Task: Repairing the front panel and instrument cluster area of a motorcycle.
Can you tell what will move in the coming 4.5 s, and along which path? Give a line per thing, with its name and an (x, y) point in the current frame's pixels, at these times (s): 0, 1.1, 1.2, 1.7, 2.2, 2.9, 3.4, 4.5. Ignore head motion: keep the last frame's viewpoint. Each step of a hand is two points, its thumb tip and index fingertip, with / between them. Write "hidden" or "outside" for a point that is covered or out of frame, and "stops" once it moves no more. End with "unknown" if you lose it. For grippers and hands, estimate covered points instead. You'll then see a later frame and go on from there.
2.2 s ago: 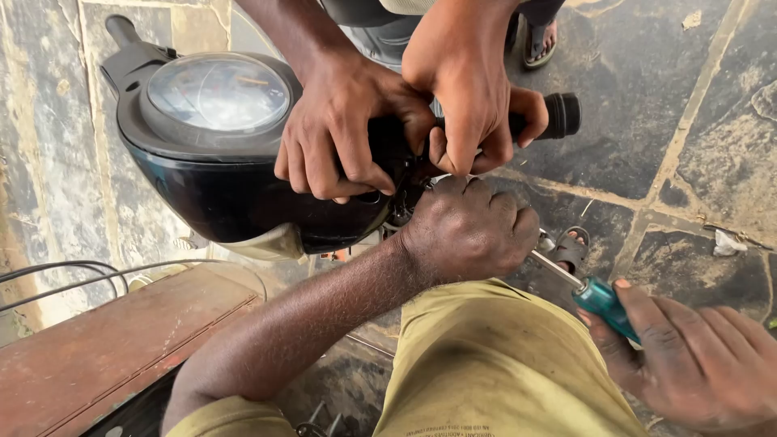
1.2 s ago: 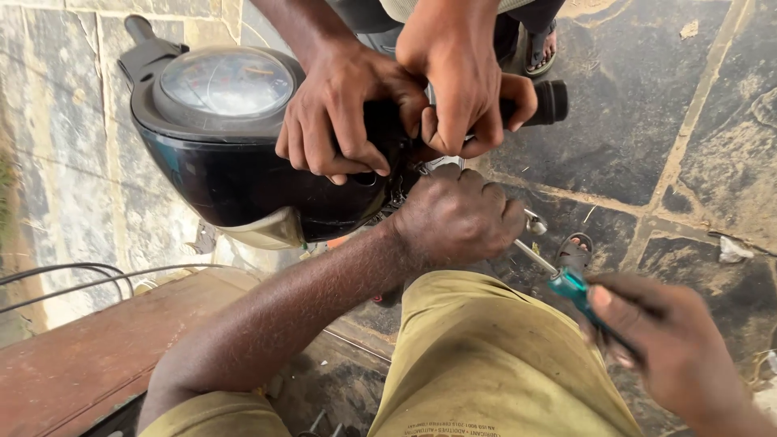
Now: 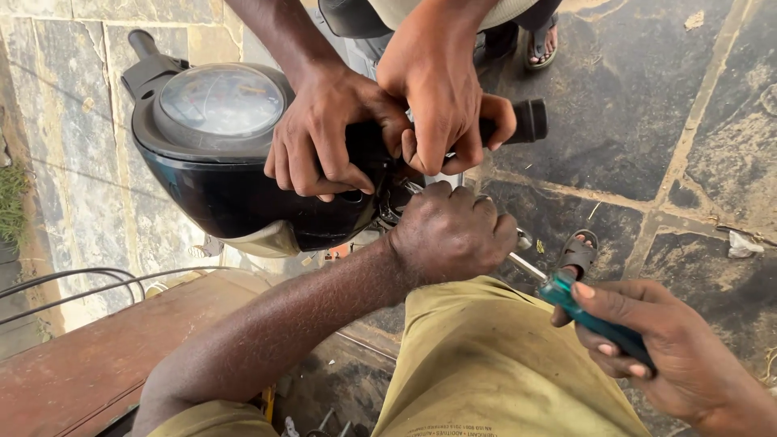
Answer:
screwdriver with teal handle: (541, 277) (537, 275) (538, 273) (529, 269) stops
left hand: (491, 227)/(471, 235) (496, 229)/(468, 236) (490, 226)/(465, 235) (487, 223)/(460, 231) (481, 216)/(459, 228) (487, 223)/(463, 230) (480, 220)/(456, 230) (480, 221)/(476, 206)
right hand: (563, 315)/(571, 308) (550, 309)/(583, 281) (558, 304)/(573, 294) (545, 304)/(578, 271) (546, 299)/(577, 273) (552, 304)/(578, 271) (553, 303)/(589, 272) (546, 298)/(577, 274)

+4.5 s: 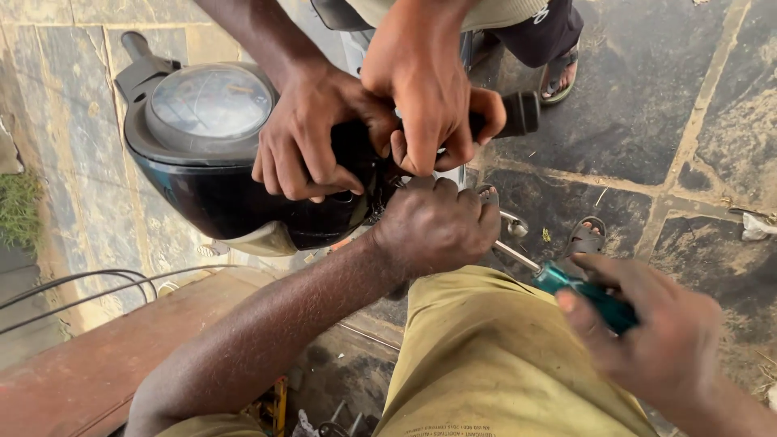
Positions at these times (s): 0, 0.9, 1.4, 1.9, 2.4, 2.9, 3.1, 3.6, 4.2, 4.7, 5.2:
screwdriver with teal handle: (534, 267) (546, 268) (540, 272) (533, 266) (534, 270) (528, 276) (534, 278) (535, 280) (529, 282) (544, 286) (525, 287)
left hand: (483, 216)/(478, 201) (481, 214)/(462, 224) (473, 220)/(456, 227) (467, 216)/(450, 223) (463, 216)/(448, 229) (460, 230)/(442, 234) (467, 232)/(452, 233) (472, 234)/(452, 234) (463, 225)/(443, 232) (467, 238)/(449, 240) (468, 232)/(446, 239)
right hand: (554, 294)/(587, 267) (567, 300)/(612, 275) (560, 307)/(605, 274) (556, 317)/(602, 271) (561, 297)/(578, 295) (547, 320)/(592, 292) (558, 328)/(590, 293) (556, 323)/(595, 297) (556, 326)/(592, 295) (582, 307)/(582, 317) (550, 327)/(563, 305)

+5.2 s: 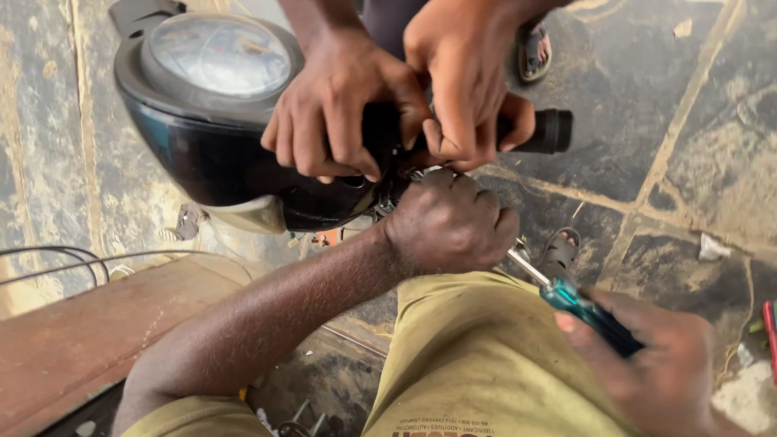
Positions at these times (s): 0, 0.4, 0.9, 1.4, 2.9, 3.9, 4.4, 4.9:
screwdriver with teal handle: (543, 282) (546, 283) (545, 293) (555, 289) (550, 293) (542, 296) (546, 284) (557, 288)
left hand: (494, 222)/(473, 227) (492, 221)/(471, 224) (489, 231)/(472, 228) (503, 231)/(477, 227) (520, 233)/(478, 237) (503, 234)/(479, 239) (504, 231)/(481, 233) (516, 229)/(480, 237)
right hand: (570, 320)/(579, 301) (566, 327)/(606, 286) (571, 343)/(603, 317) (600, 322)/(593, 337) (573, 334)/(587, 320) (551, 345)/(601, 310) (548, 323)/(596, 297) (604, 317)/(597, 322)

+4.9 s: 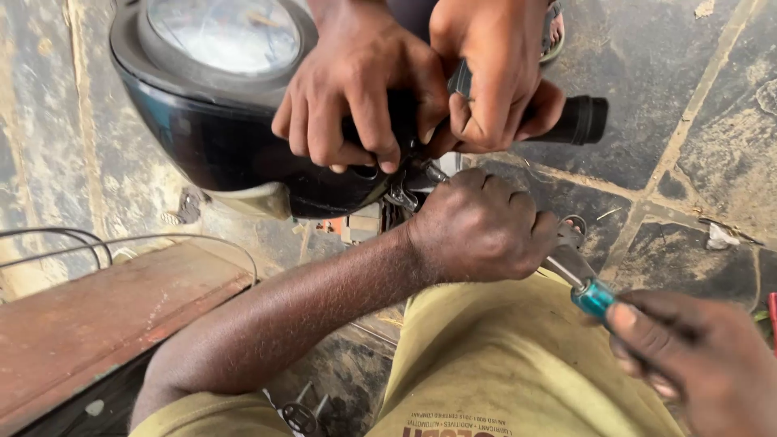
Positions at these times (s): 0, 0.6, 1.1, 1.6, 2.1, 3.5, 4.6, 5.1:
screwdriver with teal handle: (575, 284) (561, 291) (576, 283) (576, 286) (591, 285) (580, 296) (572, 289) (562, 299)
left hand: (543, 223)/(505, 231) (539, 224)/(497, 236) (540, 226)/(513, 231) (530, 233)/(509, 233) (529, 230)/(506, 232) (553, 243)/(518, 241) (439, 161)/(439, 153) (454, 167)/(430, 169)
right hand: (627, 314)/(616, 319) (606, 324)/(600, 332) (608, 327)/(613, 329) (618, 309)/(615, 325) (627, 319)/(627, 312) (586, 336)/(628, 307) (592, 335)/(612, 295) (590, 335)/(592, 326)

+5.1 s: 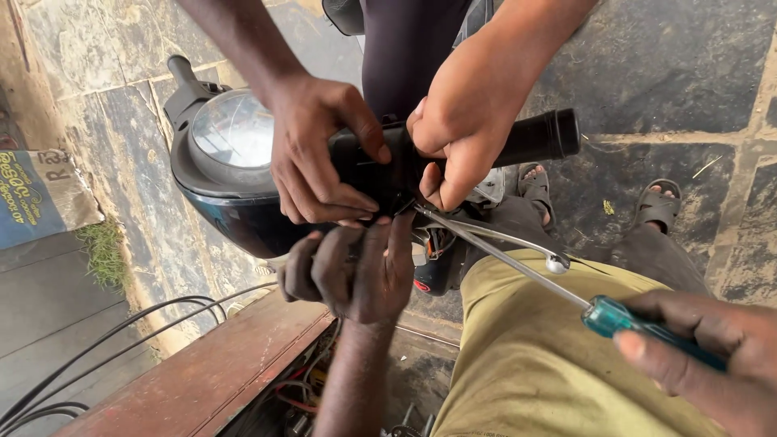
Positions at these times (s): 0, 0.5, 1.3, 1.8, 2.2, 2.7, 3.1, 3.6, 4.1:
screwdriver with teal handle: (583, 302) (581, 309) (572, 294) (583, 308) (597, 311) (570, 307) (494, 342) (542, 413) (774, 202)
left hand: (416, 211)/(393, 218) (420, 204)/(411, 198) (416, 198)/(411, 199) (427, 216)/(405, 186) (414, 223)/(396, 199) (479, 389)/(459, 390) outside outside (580, 287)/(570, 273)
right hand: (616, 339)/(623, 326) (609, 349)/(625, 306) (597, 356)/(607, 311) (614, 359)/(626, 310) (643, 362)/(636, 314) (601, 325)/(585, 292) (526, 353)/(511, 335) (572, 426)/(544, 399) outside

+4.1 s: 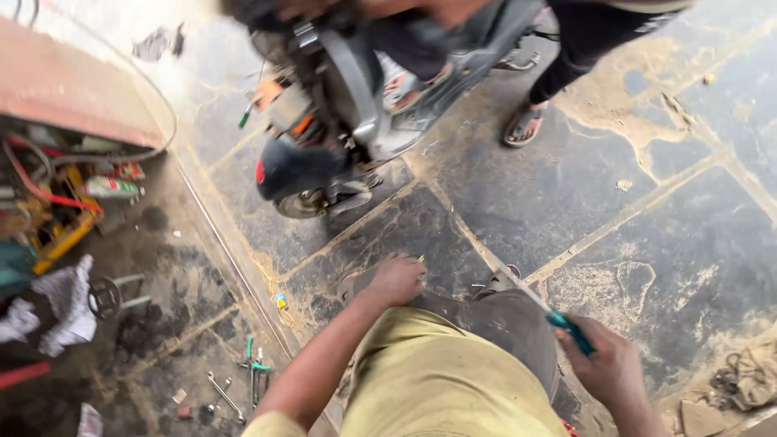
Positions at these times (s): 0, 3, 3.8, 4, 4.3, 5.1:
screwdriver with teal handle: (544, 307) outside outside outside outside outside
left hand: (420, 283)/(422, 273) (627, 299)/(630, 299) (740, 350)/(752, 331) outside outside outside
right hand: (556, 335)/(561, 320) outside outside outside outside outside

